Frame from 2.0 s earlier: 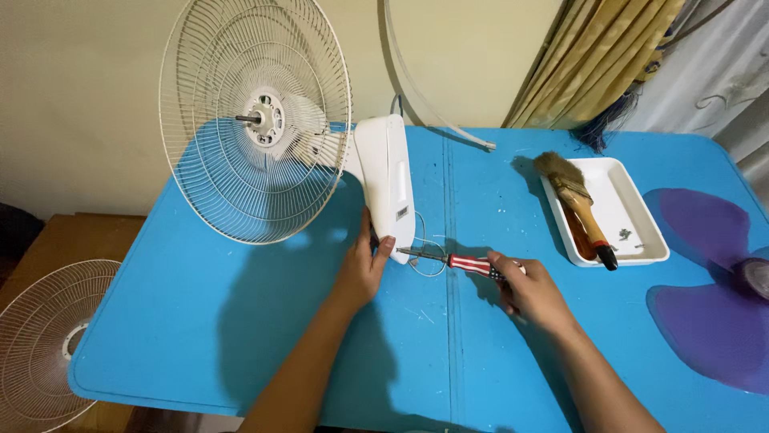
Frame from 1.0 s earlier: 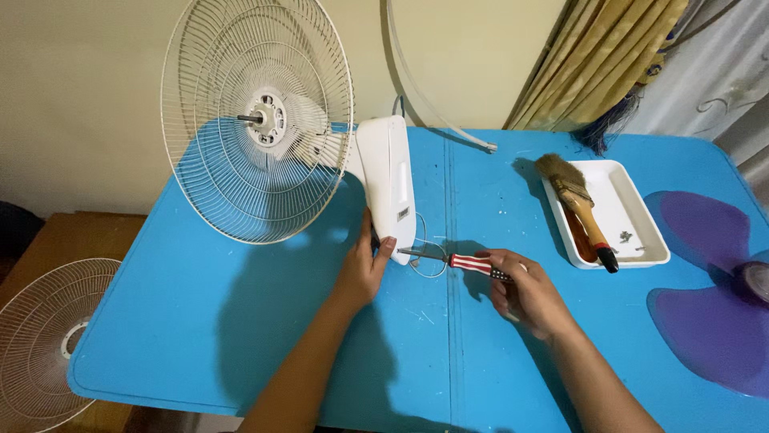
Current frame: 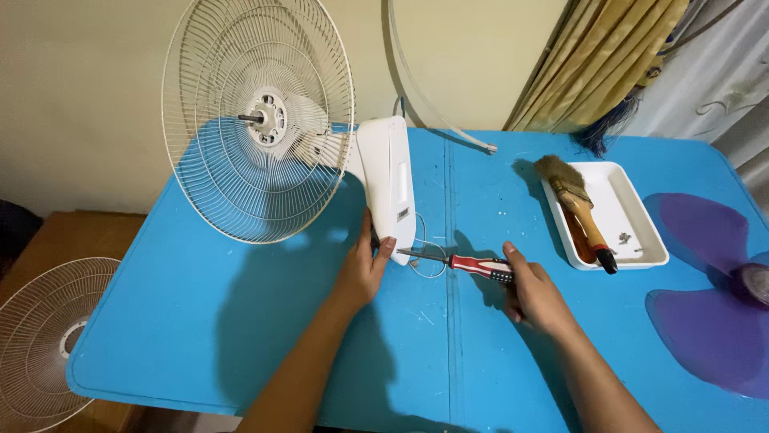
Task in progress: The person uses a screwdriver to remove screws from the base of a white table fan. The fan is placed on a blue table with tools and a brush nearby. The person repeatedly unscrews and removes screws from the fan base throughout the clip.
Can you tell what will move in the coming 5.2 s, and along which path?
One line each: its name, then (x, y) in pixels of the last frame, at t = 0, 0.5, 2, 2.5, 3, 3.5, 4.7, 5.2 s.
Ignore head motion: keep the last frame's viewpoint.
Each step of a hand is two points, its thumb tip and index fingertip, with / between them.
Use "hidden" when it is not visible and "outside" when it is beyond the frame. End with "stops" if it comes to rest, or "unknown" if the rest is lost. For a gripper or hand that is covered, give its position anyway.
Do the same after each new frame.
right hand: (509, 246)/(512, 295) (510, 244)/(494, 269) (507, 254)/(502, 294) (505, 253)/(501, 289) (512, 244)/(504, 285) (499, 255)/(504, 291) (494, 261)/(481, 255) (496, 260)/(484, 264)

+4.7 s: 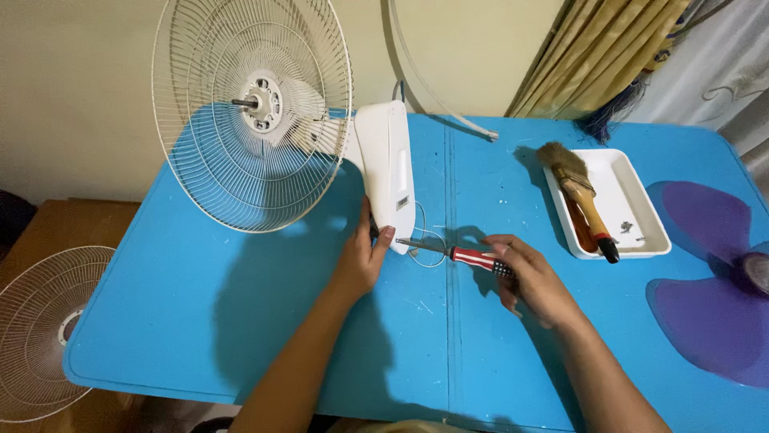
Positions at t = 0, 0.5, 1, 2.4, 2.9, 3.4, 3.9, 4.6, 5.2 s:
flag-patterned screwdriver: (467, 256) (468, 258) (467, 256) (479, 240) (475, 239) (468, 239) (484, 232) stops
left hand: (388, 229)/(365, 198) (397, 236)/(364, 197) (393, 232)/(364, 197) (398, 241)/(402, 221) (401, 238)/(398, 214) (398, 238)/(395, 208) (397, 237)/(394, 208) (397, 238)/(397, 209) (397, 240)/(402, 210)
right hand: (494, 250)/(481, 244) (496, 249)/(484, 254) (499, 243)/(482, 246) (498, 247)/(493, 241) (482, 254)/(488, 238) (464, 256)/(472, 234) (424, 252)/(427, 248) (423, 262)/(428, 258) (430, 261)/(430, 257)

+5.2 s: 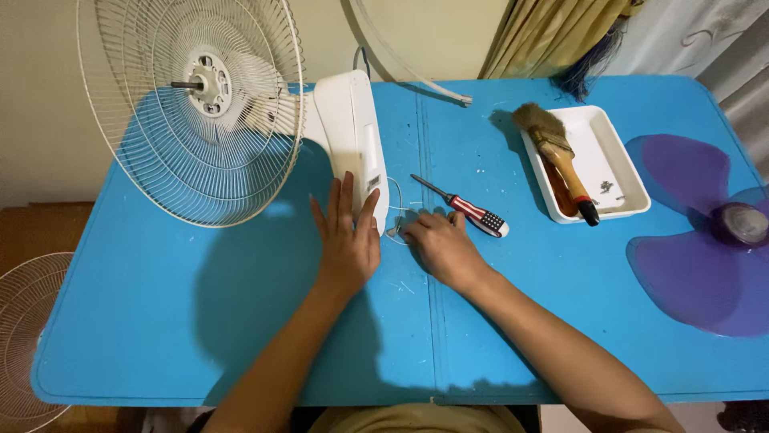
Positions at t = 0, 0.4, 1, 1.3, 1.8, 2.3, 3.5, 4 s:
flag-patterned screwdriver: (464, 207) (464, 207) (464, 207) (464, 207) (464, 207) (464, 207) (441, 227) (441, 224)
left hand: (373, 223)/(374, 191) (374, 223)/(373, 192) (388, 227)/(391, 195) (392, 230)/(398, 198) (472, 232)/(497, 200) (409, 202)/(382, 162) (362, 219)/(325, 181) (362, 220)/(325, 183)
right hand: (409, 242)/(409, 238) (416, 238)/(410, 232) (401, 232)/(406, 228) (417, 224)/(419, 218) (628, 183)/(634, 187) (561, 187)/(563, 189) (447, 233)/(450, 229) (449, 238)/(450, 221)

